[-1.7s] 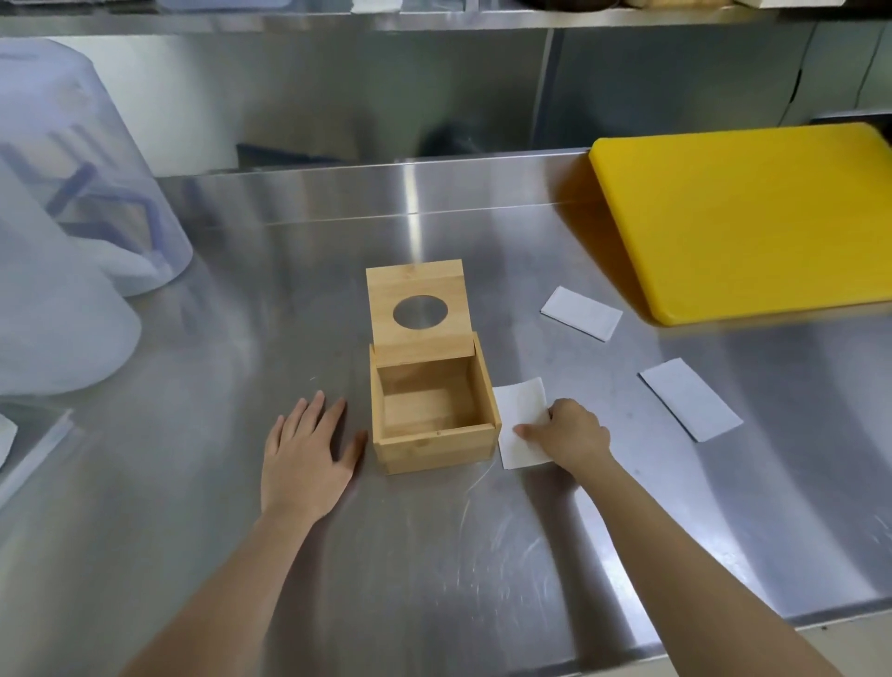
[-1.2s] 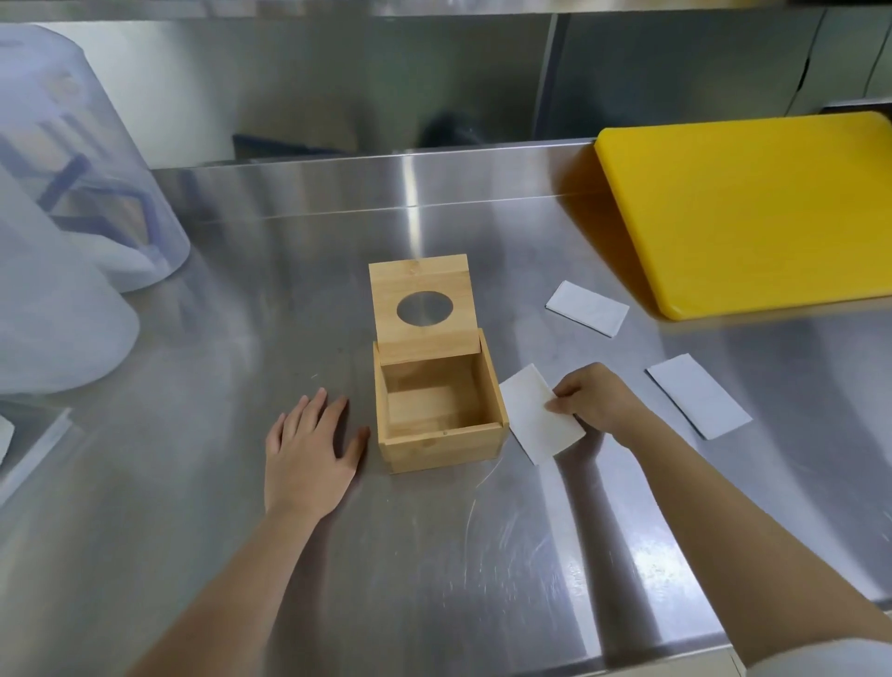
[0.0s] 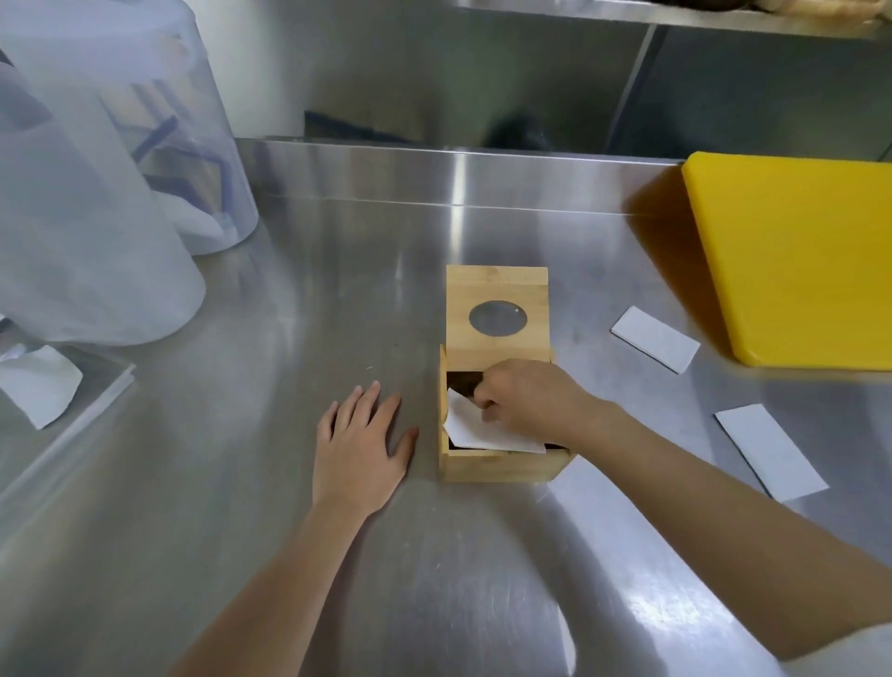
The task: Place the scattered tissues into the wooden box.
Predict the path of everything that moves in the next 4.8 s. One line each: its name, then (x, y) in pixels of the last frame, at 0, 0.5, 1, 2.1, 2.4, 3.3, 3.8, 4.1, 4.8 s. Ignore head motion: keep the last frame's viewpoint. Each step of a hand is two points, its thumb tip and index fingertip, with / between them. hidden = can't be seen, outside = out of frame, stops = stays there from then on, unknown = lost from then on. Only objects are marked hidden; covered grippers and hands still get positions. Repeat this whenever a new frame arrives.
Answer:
folded white tissue: (771, 452) (771, 452) (771, 452) (759, 446) (745, 423) (527, 456) (485, 428) (478, 429) (496, 421)
right hand: (494, 397)/(502, 414) (500, 401)/(489, 395) (570, 351)/(562, 351) (755, 451)/(784, 453) (779, 417)/(769, 415) (515, 407)/(517, 416) (491, 401)/(490, 409) (500, 405)/(484, 401) (627, 308)/(622, 308)

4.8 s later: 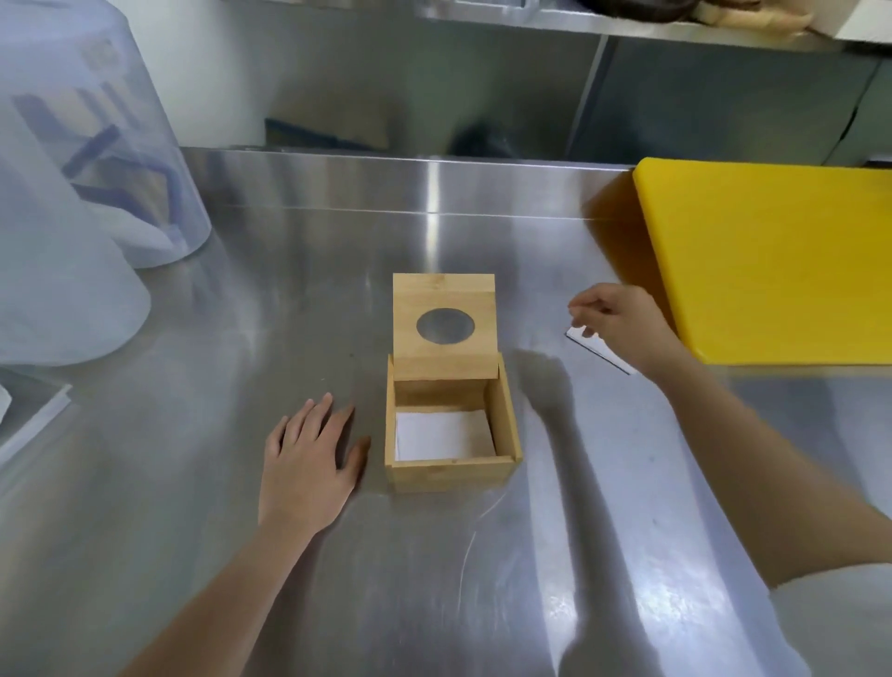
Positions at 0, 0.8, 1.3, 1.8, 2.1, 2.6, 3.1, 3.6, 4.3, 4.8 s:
folded white tissue: (599, 349) (603, 346) (596, 349) (589, 346) (541, 347) (442, 466) (428, 439) (428, 436) (428, 438) (445, 435)
left hand: (360, 435)/(346, 409) (363, 434)/(347, 409) (362, 435)/(347, 409) (362, 433)/(346, 411) (361, 435)/(345, 410) (361, 435)/(345, 414) (359, 437)/(346, 414) (361, 436)/(348, 410) (362, 435)/(349, 407) (362, 239)/(357, 244)
right hand: (575, 312)/(571, 313) (612, 335)/(620, 329) (605, 341)/(607, 336) (598, 330)/(594, 332) (546, 328)/(544, 324) (426, 438)/(425, 439) (433, 419)/(432, 420) (440, 410)/(442, 408) (439, 420)/(428, 418) (483, 237)/(471, 234)

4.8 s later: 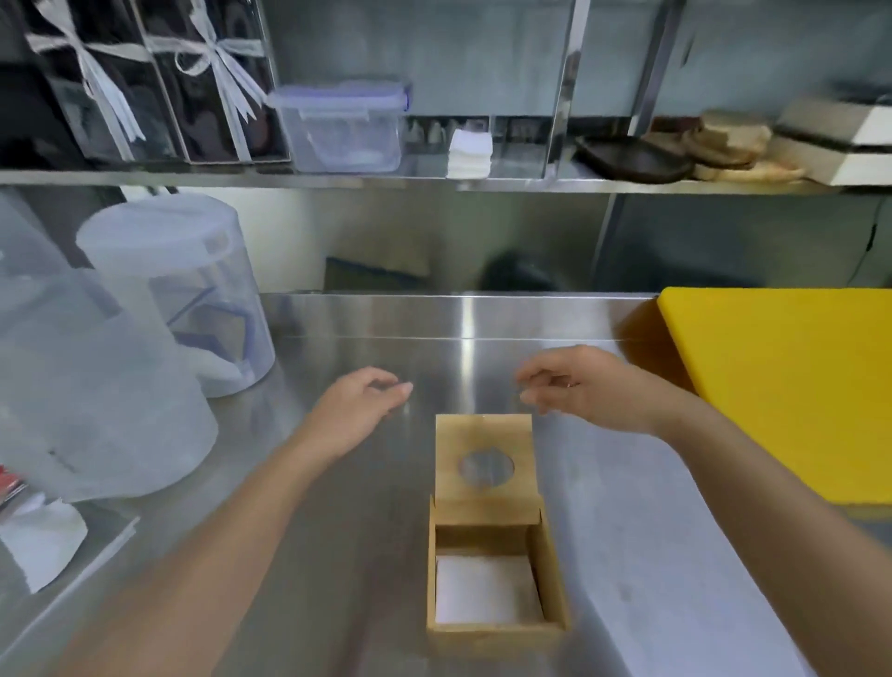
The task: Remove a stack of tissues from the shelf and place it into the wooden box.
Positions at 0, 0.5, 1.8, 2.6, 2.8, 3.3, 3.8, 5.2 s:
stack of white tissues: (470, 154) (470, 154) (469, 186) (475, 260) (475, 303) (493, 386) (500, 471) (493, 556)
left hand: (409, 387)/(404, 389) (434, 120)/(429, 136) (422, 169)/(456, 206) (449, 249)/(447, 263) (450, 284)/(450, 295) (468, 369)/(469, 379) (461, 475)/(462, 477) (479, 550)/(482, 510)
right hand: (519, 391)/(507, 386) (508, 156)/(502, 160) (489, 178)/(492, 176) (505, 226)/(492, 237) (510, 277)/(499, 291) (531, 368)/(532, 379) (537, 454)/(531, 460) (519, 534)/(534, 540)

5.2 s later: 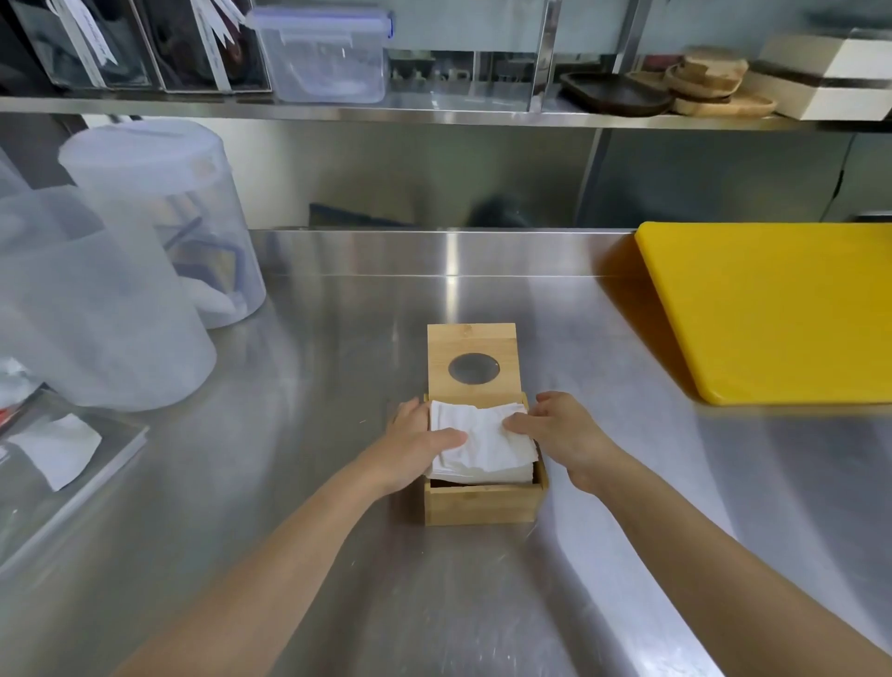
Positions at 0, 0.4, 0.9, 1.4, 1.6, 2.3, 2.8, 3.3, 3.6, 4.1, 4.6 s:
wooden box lid with oval hole: (474, 367) (474, 367) (474, 367) (474, 367) (474, 367) (474, 367) (474, 367) (474, 367) (474, 367) (476, 368) (481, 387)
left hand: (469, 428)/(471, 403) (465, 436)/(446, 423) (457, 445)/(442, 447) (452, 435)/(437, 465) (442, 448)/(436, 447) (467, 452)/(459, 449) (433, 447)/(438, 462) (448, 424)/(448, 428) (433, 397)/(424, 381) (439, 401)/(444, 383) (427, 403)/(439, 388)
right hand: (504, 420)/(517, 429) (501, 425)/(513, 416) (503, 437)/(524, 452) (500, 438)/(511, 443) (506, 437)/(510, 446) (495, 453)/(487, 440) (520, 457)/(519, 456) (512, 450)/(508, 451) (528, 393)/(529, 378) (515, 402)/(508, 381) (522, 411)/(510, 394)

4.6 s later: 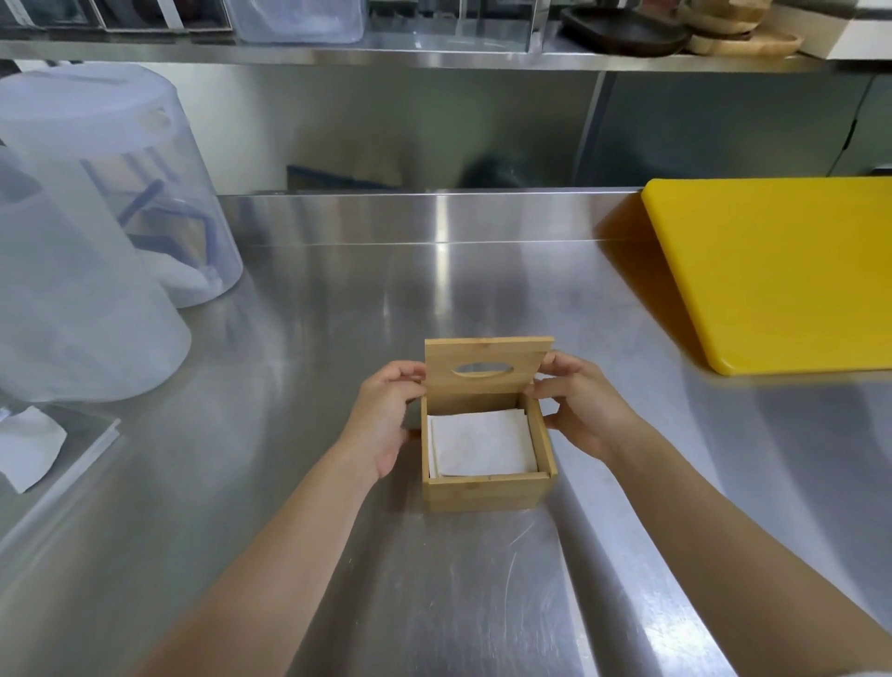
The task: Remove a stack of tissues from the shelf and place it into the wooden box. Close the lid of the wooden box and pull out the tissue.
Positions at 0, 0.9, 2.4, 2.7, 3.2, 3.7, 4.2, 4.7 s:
wooden box lid with oval hole: (482, 367) (483, 423) stops
left hand: (425, 386)/(438, 370) (451, 440)/(423, 366) (498, 442)/(472, 367) (505, 441)/(474, 366) (504, 442)/(478, 376) (504, 444)/(482, 382) (496, 435)/(483, 387) (470, 424)/(471, 411)
right hand: (528, 392)/(515, 373) (516, 431)/(497, 391) (476, 441)/(465, 410) (470, 419)/(470, 404) (488, 416)/(485, 427) (480, 421)/(489, 429) (489, 398)/(481, 407) (484, 396)/(479, 406)

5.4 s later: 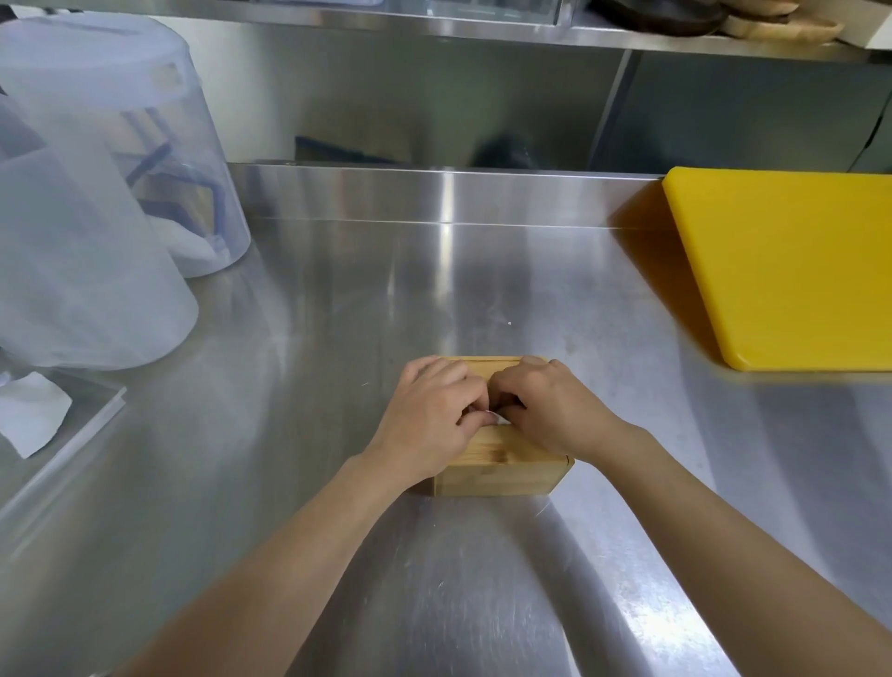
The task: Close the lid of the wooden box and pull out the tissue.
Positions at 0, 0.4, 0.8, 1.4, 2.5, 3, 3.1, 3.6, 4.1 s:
white tissue sheet: (496, 417) (497, 416) (497, 410) (507, 405) (507, 394) (513, 398) (513, 400) (510, 397) (507, 394)
left hand: (495, 411)/(476, 414) (504, 400)/(483, 402) (504, 390)/(489, 389) (502, 396)/(488, 406) (486, 383)/(477, 368) (493, 405)/(487, 409) (489, 406)/(489, 400) (486, 413)/(477, 405) (486, 392)/(466, 383)
right hand: (499, 392)/(487, 403) (498, 415)/(494, 425) (499, 398)/(505, 400) (508, 405)/(504, 403) (532, 383)/(530, 385) (533, 389)/(531, 389) (530, 391)/(527, 392) (531, 398)/(533, 396) (532, 386)/(531, 385)

